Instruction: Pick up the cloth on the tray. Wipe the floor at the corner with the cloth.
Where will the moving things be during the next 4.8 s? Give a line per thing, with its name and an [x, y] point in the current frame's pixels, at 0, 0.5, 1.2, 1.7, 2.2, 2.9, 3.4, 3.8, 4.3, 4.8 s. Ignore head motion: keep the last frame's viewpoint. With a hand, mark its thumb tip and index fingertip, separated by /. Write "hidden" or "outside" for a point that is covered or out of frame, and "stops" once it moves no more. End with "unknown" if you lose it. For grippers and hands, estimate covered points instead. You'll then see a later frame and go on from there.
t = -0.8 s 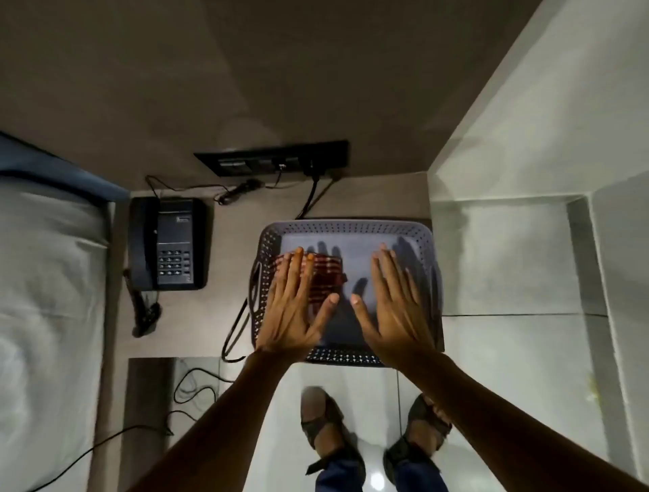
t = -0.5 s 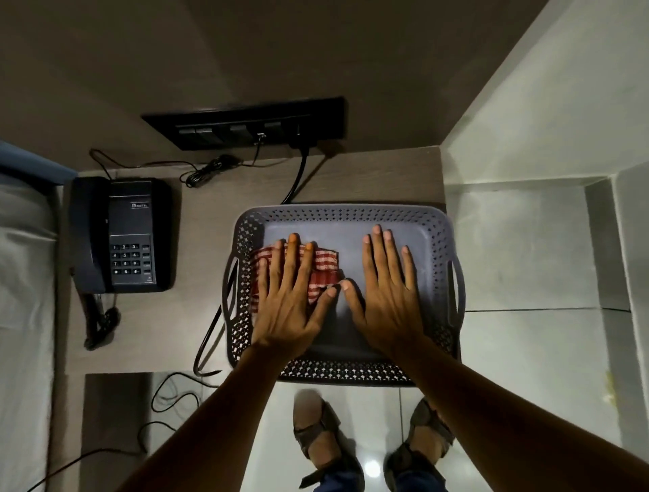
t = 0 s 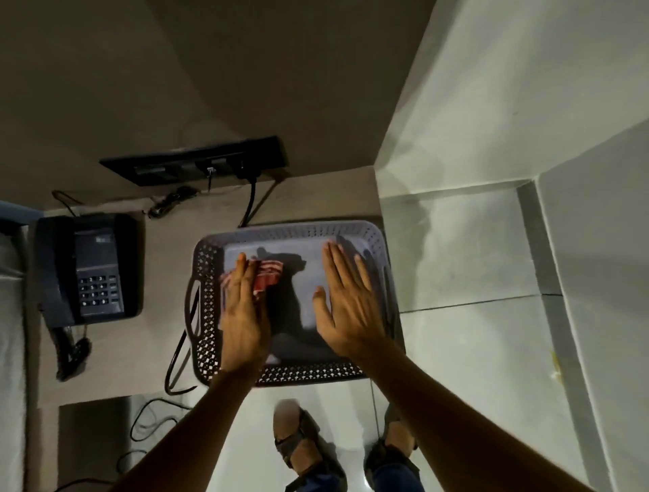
red and white checkered cloth: [253, 282] [575, 355] [604, 412] [549, 380] [539, 357] [550, 386] [550, 390] [551, 376] [549, 360] [548, 363]
left hand: [264, 291]/[250, 260] [556, 371]/[550, 320] [597, 418]/[590, 391] [538, 393]/[544, 375] [533, 371]/[538, 351] [546, 399]/[553, 384] [542, 403]/[553, 390] [544, 389]/[552, 374] [554, 372]/[556, 352] [550, 375]/[554, 357]
right hand: [320, 286]/[336, 249] [616, 453]/[610, 382] [606, 490]/[625, 461] [531, 433]/[555, 426] [526, 422]/[553, 420] [525, 421]/[552, 420] [523, 426]/[562, 433] stops

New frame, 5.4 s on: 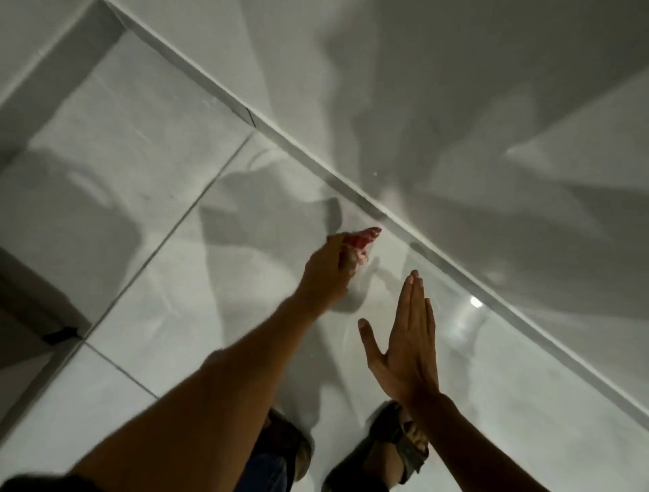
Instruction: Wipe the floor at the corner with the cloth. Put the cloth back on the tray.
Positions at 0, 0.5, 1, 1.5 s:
red and white checkered cloth: [359, 244] [142, 181] hidden hidden
left hand: [357, 246]/[361, 248] [156, 199]/[154, 161] unknown
right hand: [365, 319]/[413, 277] [239, 284]/[361, 114] unknown

